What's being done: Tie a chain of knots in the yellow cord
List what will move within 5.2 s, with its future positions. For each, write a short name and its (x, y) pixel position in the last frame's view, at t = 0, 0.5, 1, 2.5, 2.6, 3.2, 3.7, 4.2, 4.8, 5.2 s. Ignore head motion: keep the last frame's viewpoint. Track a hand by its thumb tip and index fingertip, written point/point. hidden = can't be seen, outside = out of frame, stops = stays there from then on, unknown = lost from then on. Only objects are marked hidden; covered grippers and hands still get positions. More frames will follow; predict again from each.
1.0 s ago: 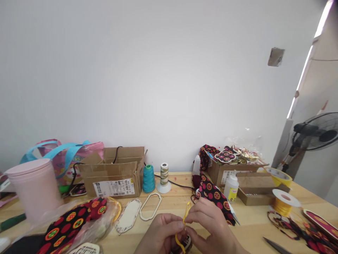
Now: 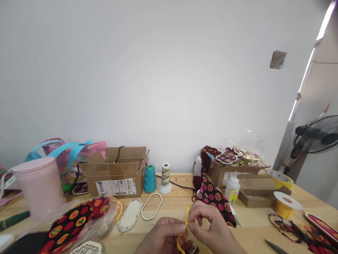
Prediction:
yellow knotting cord: (186, 224) (184, 222) (184, 222) (184, 224) (184, 226) (186, 225) (186, 221) (186, 217) stops
dark patterned fabric pendant: (190, 249) (188, 246) (187, 247) (187, 248) (187, 249) (187, 251) (185, 249) (186, 244) stops
left hand: (184, 225)/(183, 238) (182, 221)/(181, 230) (183, 221)/(181, 230) (182, 223)/(179, 235) (183, 225)/(180, 234) (186, 226)/(182, 236) (190, 222)/(187, 224) (187, 217)/(188, 221) (188, 216)/(189, 217) (186, 216)/(188, 218)
right hand: (189, 221)/(190, 228) (189, 221)/(187, 226) (190, 220)/(189, 228) (187, 224)/(187, 227) (187, 224)/(186, 228) (190, 223)/(188, 230) (187, 217)/(188, 222) (187, 214)/(187, 220) stops

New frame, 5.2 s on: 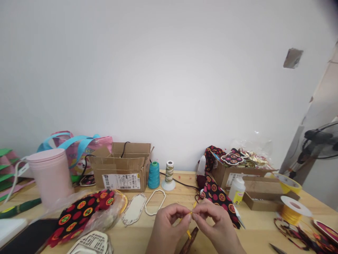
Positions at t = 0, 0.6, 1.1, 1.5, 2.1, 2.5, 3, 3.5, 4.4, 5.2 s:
yellow knotting cord: (191, 214) (191, 217) (192, 218) (192, 215) (193, 216) (193, 219) (194, 217) (193, 217) (193, 217) (191, 229)
left hand: (191, 214)/(193, 216) (189, 217)/(192, 220) (190, 217)/(193, 218) (189, 214)/(192, 218) (189, 216)/(195, 221) (191, 219)/(197, 224) (192, 217)/(196, 220) (189, 217)/(195, 221) (192, 217)/(195, 218) (192, 214)/(193, 220)

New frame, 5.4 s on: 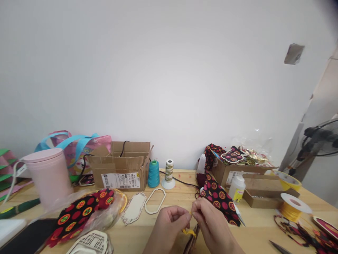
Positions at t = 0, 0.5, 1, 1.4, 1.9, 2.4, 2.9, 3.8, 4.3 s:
yellow knotting cord: (190, 229) (189, 212) (191, 211) (190, 212) (192, 206) (194, 210) (196, 211) (198, 212) (200, 216)
dark patterned fabric pendant: (191, 241) (187, 241) (188, 241) (187, 242) (186, 239) (187, 239) (185, 237) (188, 239) (191, 240)
left hand: (191, 214)/(191, 225) (189, 212)/(191, 216) (192, 210)/(191, 216) (192, 210)/(194, 218) (193, 210)/(191, 216) (196, 213)/(196, 221) (194, 213)/(193, 223) (195, 215)/(199, 220) (197, 219)/(198, 226)
right hand: (196, 210)/(196, 219) (193, 212)/(190, 213) (195, 210)/(191, 215) (196, 208)/(193, 216) (200, 199)/(196, 197) (197, 203)/(198, 215) (200, 203)/(199, 208) (199, 199)/(199, 213) (203, 200)/(203, 215)

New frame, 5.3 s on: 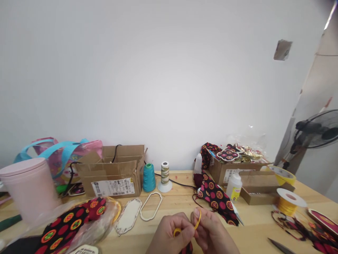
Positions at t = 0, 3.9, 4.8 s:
yellow knotting cord: (196, 224) (195, 231) (193, 228)

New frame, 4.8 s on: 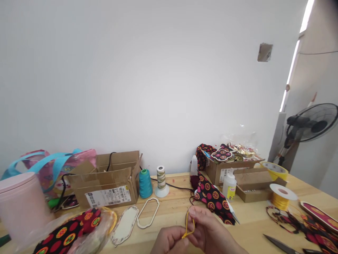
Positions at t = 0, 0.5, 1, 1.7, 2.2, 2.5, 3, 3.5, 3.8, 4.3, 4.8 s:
yellow knotting cord: (187, 232) (188, 223) (187, 224) (189, 221) (188, 223) (187, 221) (189, 221) (191, 224) (192, 226) (189, 225) (188, 234)
right hand: (191, 209)/(193, 222) (195, 204)/(198, 211) (196, 204)/(198, 212) (199, 205)/(200, 208) (200, 202)/(200, 205) (201, 203)/(200, 207) (197, 198)/(200, 206) (199, 201)/(203, 208) (197, 204)/(202, 212) (196, 204)/(200, 210) (190, 217)/(191, 222)

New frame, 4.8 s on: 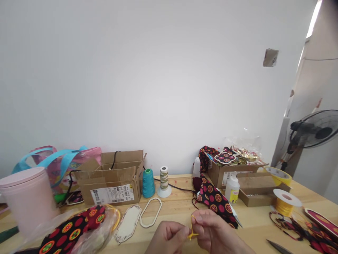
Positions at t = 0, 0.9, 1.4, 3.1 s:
yellow knotting cord: (192, 234) (188, 230) (186, 226) (187, 223)
left hand: (189, 225)/(189, 240) (184, 223)/(188, 242) (181, 219)/(185, 235) (189, 221)/(190, 239)

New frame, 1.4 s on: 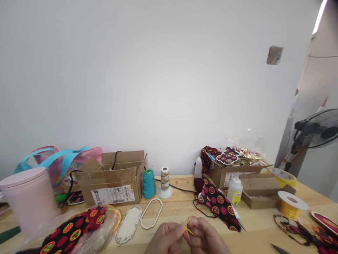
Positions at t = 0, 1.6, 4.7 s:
yellow knotting cord: (187, 229) (188, 226) (185, 203)
left hand: (182, 221)/(186, 238) (190, 224)/(192, 242) unknown
right hand: (194, 219)/(192, 226) (195, 219)/(196, 225) (198, 199)/(187, 203)

